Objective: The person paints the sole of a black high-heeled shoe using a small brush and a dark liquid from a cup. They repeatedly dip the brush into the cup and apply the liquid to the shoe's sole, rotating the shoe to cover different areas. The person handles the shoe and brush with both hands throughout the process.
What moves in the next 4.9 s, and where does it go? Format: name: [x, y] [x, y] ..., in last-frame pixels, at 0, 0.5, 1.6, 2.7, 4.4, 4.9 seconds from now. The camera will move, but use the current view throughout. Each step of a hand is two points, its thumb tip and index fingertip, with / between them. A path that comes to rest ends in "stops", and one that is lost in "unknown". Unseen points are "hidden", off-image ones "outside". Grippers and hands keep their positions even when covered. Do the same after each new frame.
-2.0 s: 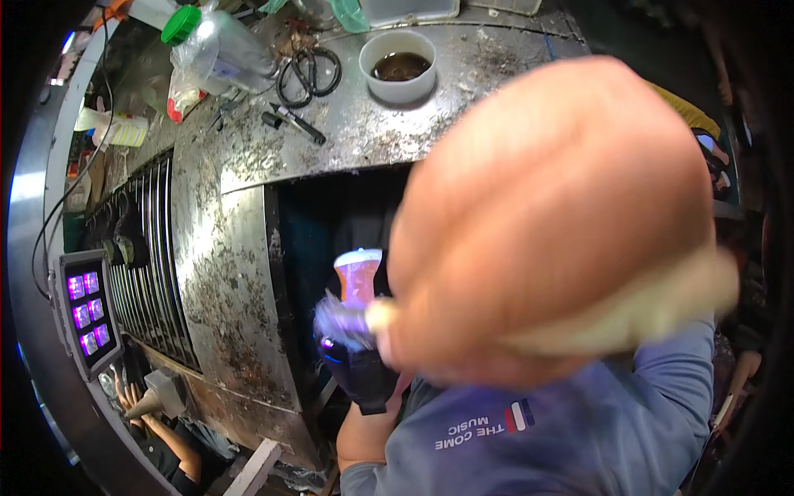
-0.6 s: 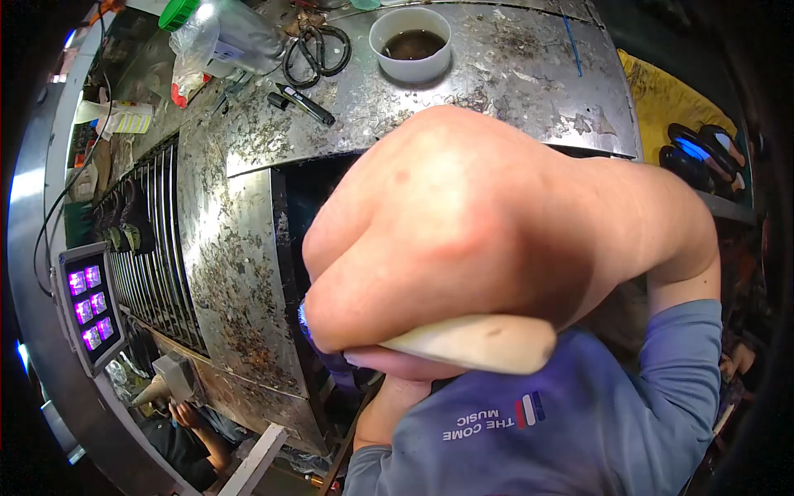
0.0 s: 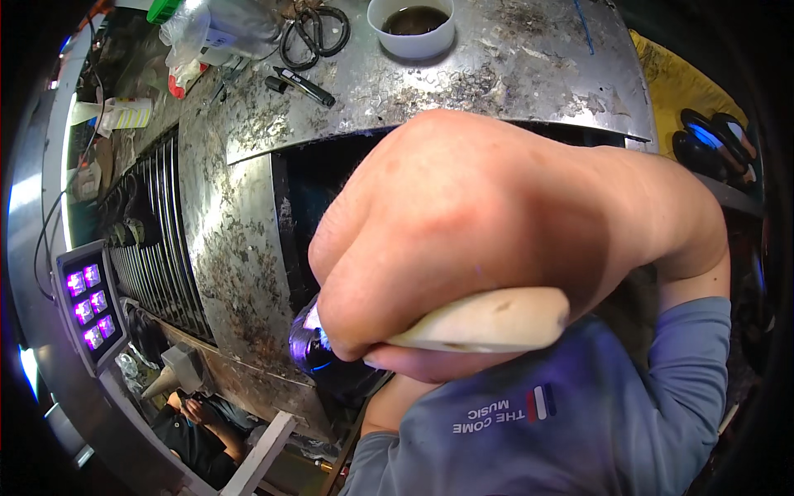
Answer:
small brush with pale wooden handle: [440, 329] [435, 321] [489, 156] [672, 92] [558, 4] outside
black leather shoe: [325, 350] [326, 359] [234, 305] hidden [150, 213] [150, 213]
black leather shoe: hidden hidden hidden hidden [474, 280] [385, 322]
left hand: [405, 297]/[408, 300] [402, 315]/[401, 331] [242, 324]/[247, 293] [161, 206]/[147, 214] [468, 220]/[479, 204] [367, 337]/[381, 281]
right hand: [376, 355]/[376, 339] [395, 353]/[384, 342] [491, 188]/[463, 155] [660, 101]/[648, 67] [649, 197]/outside outside

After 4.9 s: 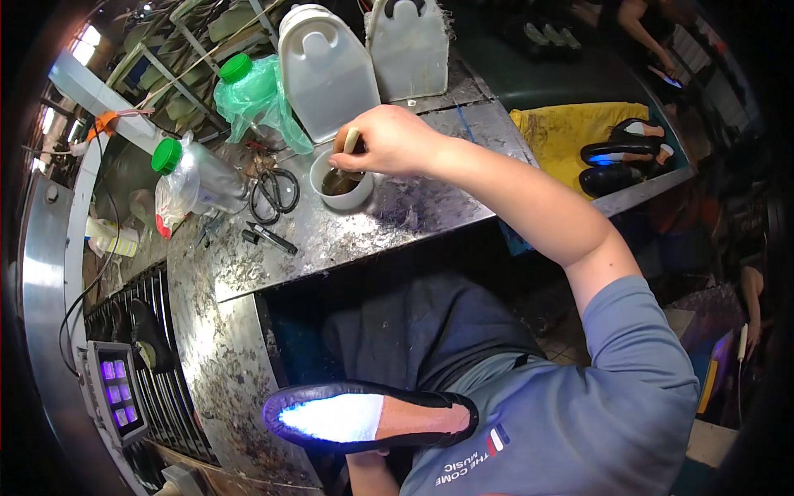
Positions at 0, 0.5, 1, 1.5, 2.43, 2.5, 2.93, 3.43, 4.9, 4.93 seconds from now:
small brush with pale wooden handle: [347, 151] [337, 147] [348, 149] [399, 297] [395, 333] [401, 334] [431, 352] [444, 362] [390, 360] [390, 361]
black leather shoe: [370, 417] [368, 406] [355, 428] [348, 410] [346, 417] [344, 417] [339, 411] [338, 404] [342, 395] [342, 396]
left hand: [358, 432]/[359, 385] [386, 442]/[362, 392] [360, 419]/[326, 405] [334, 429]/[340, 420] [330, 429]/[334, 419] [327, 427]/[330, 416] [308, 409]/[303, 391] [317, 408]/[282, 377] [369, 437]/[358, 404] [366, 437]/[358, 404]
right hand: [335, 166]/[342, 155] [327, 164]/[329, 157] [337, 163]/[337, 150] [383, 324]/[365, 305] [379, 368]/[372, 363] [385, 369]/[378, 365] [406, 380]/[396, 378] [411, 387]/[399, 383] [366, 372]/[349, 367] [367, 373]/[350, 368]

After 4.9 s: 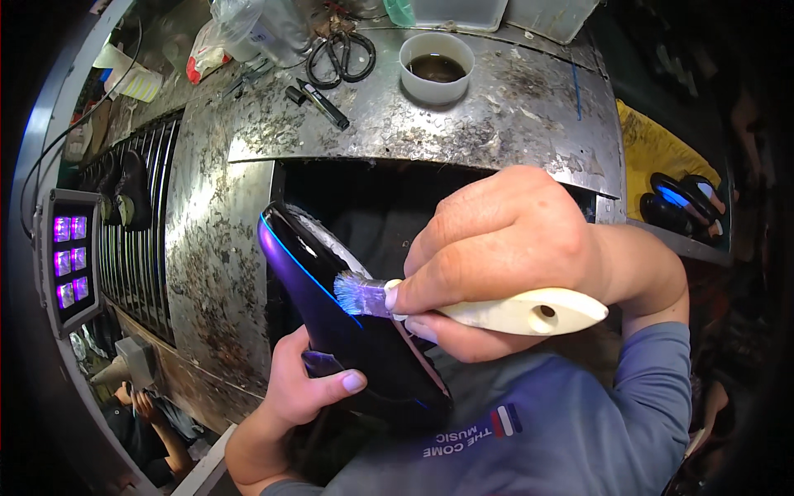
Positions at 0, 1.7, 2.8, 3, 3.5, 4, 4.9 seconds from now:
small brush with pale wooden handle: [465, 308] [459, 59] [449, 349] [465, 361] [514, 393] [582, 439] [458, 53]
black leather shoe: [347, 316] [340, 325] [327, 320] [325, 320] [332, 326] [350, 324] [381, 319]
left hand: [363, 378]/[359, 330] [300, 339]/[327, 305] [303, 330]/[324, 304] [295, 327]/[319, 298] [269, 323]/[302, 288] unknown
right hand: [422, 313]/[409, 301] [446, 63]/[446, 49] [419, 350]/[415, 338] [428, 355]/[435, 345] [472, 365]/[485, 346] [506, 375]/[525, 355] [449, 60]/[451, 51]

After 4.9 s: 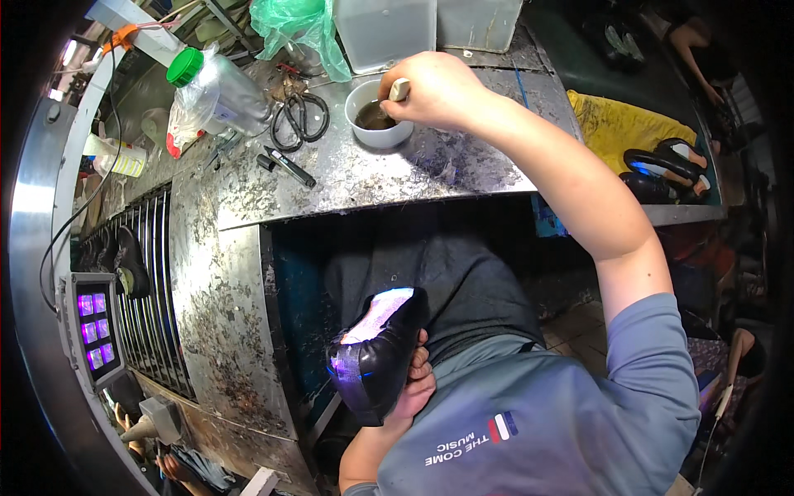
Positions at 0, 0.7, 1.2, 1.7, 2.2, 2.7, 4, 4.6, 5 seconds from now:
small brush with pale wooden handle: [395, 97] [391, 199] [403, 384] [408, 364] [406, 356] [418, 319] [446, 193] [512, 170] [645, 133]
black leather shoe: [376, 353] [359, 357] [341, 404] [325, 391] [323, 386] [337, 379] [140, 274] [139, 270] [139, 267]
left hand: [390, 343]/[420, 333] [387, 350]/[411, 333] [397, 341]/[414, 338] [404, 352]/[415, 357] [401, 364]/[407, 373] [392, 363]/[395, 375] [141, 277]/[120, 283] [132, 275]/[115, 282] [186, 338]/[160, 337]
right hand: [387, 106]/[389, 95] [360, 237]/[345, 214] [387, 369]/[394, 348] [380, 367]/[401, 340] [397, 365]/[390, 349] [396, 346]/[388, 336] [450, 213]/[439, 186] [489, 183]/[486, 156] [642, 139]/[640, 129]

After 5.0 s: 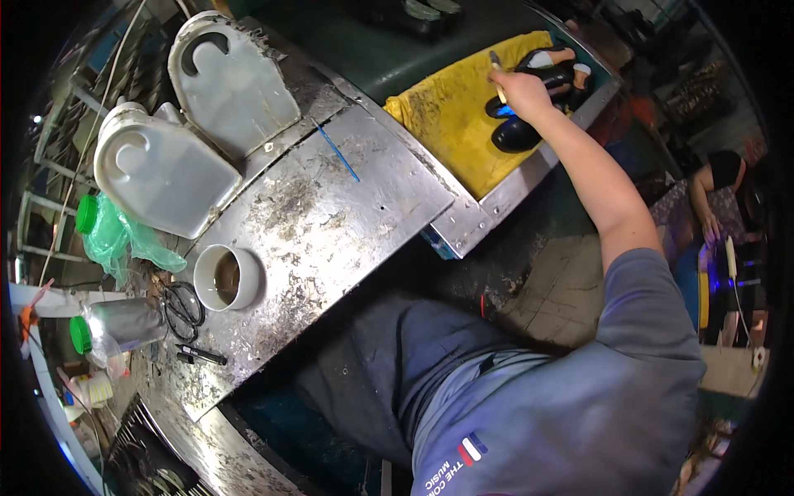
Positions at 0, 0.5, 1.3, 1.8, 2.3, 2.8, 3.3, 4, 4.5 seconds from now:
small brush with pale wooden handle: [499, 77] [512, 77] [421, 347] [235, 283] [195, 253] [223, 267] [306, 402] [313, 455] [339, 458]
black leather shoe: [533, 94] [524, 95] outside [369, 452] [361, 462] outside [340, 495] stops
left hand: outside outside [413, 465]/[331, 402] [417, 475]/[372, 440] [403, 478]/[357, 452] [360, 483]/[323, 487] outside outside outside
right hand: [499, 86]/[491, 77] [516, 89]/[504, 76] [468, 419]/[407, 344] [227, 321]/[239, 288] [192, 270]/[193, 256] [218, 281]/[217, 262] [312, 424]/[290, 406] [307, 474]/[299, 474] [343, 489]/[336, 485]

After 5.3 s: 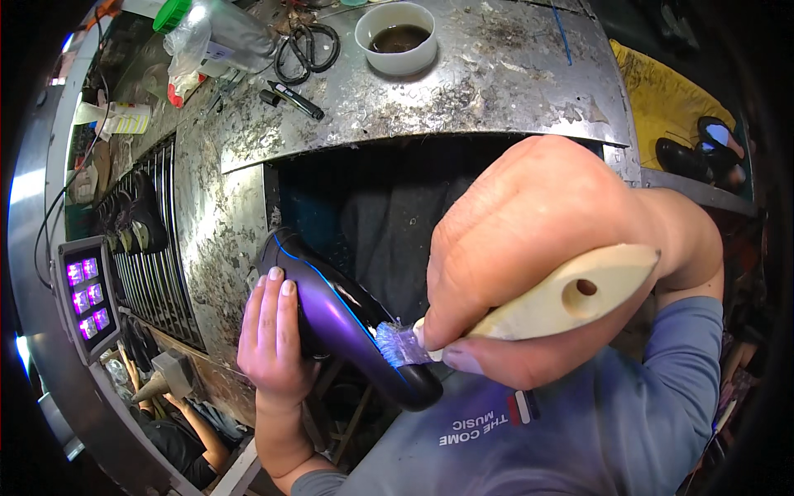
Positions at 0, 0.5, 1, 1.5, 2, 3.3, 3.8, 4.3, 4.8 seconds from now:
small brush with pale wooden handle: [509, 320] [538, 347] [515, 349] [446, 271] [430, 277] outside [417, 189] [425, 293] [453, 321]
black leather shoe: [345, 322] [339, 310] [336, 299] [353, 306] [358, 305] [360, 308] [356, 310] [347, 307] [341, 306]
left hand: [305, 312]/[287, 282] [327, 312]/[283, 272] [386, 346]/[342, 298] [395, 376]/[368, 311] [361, 358]/[374, 305] [323, 325]/[345, 286] [331, 331]/[348, 285] [327, 326]/[349, 286] [325, 320]/[338, 283]
right hand: [460, 339]/[449, 338] [450, 363]/[438, 358] [385, 350]/[357, 340] [377, 288]/[355, 276] [394, 292]/[380, 281] outside [390, 229]/[368, 198] [397, 309]/[384, 298] [427, 329]/[424, 315]

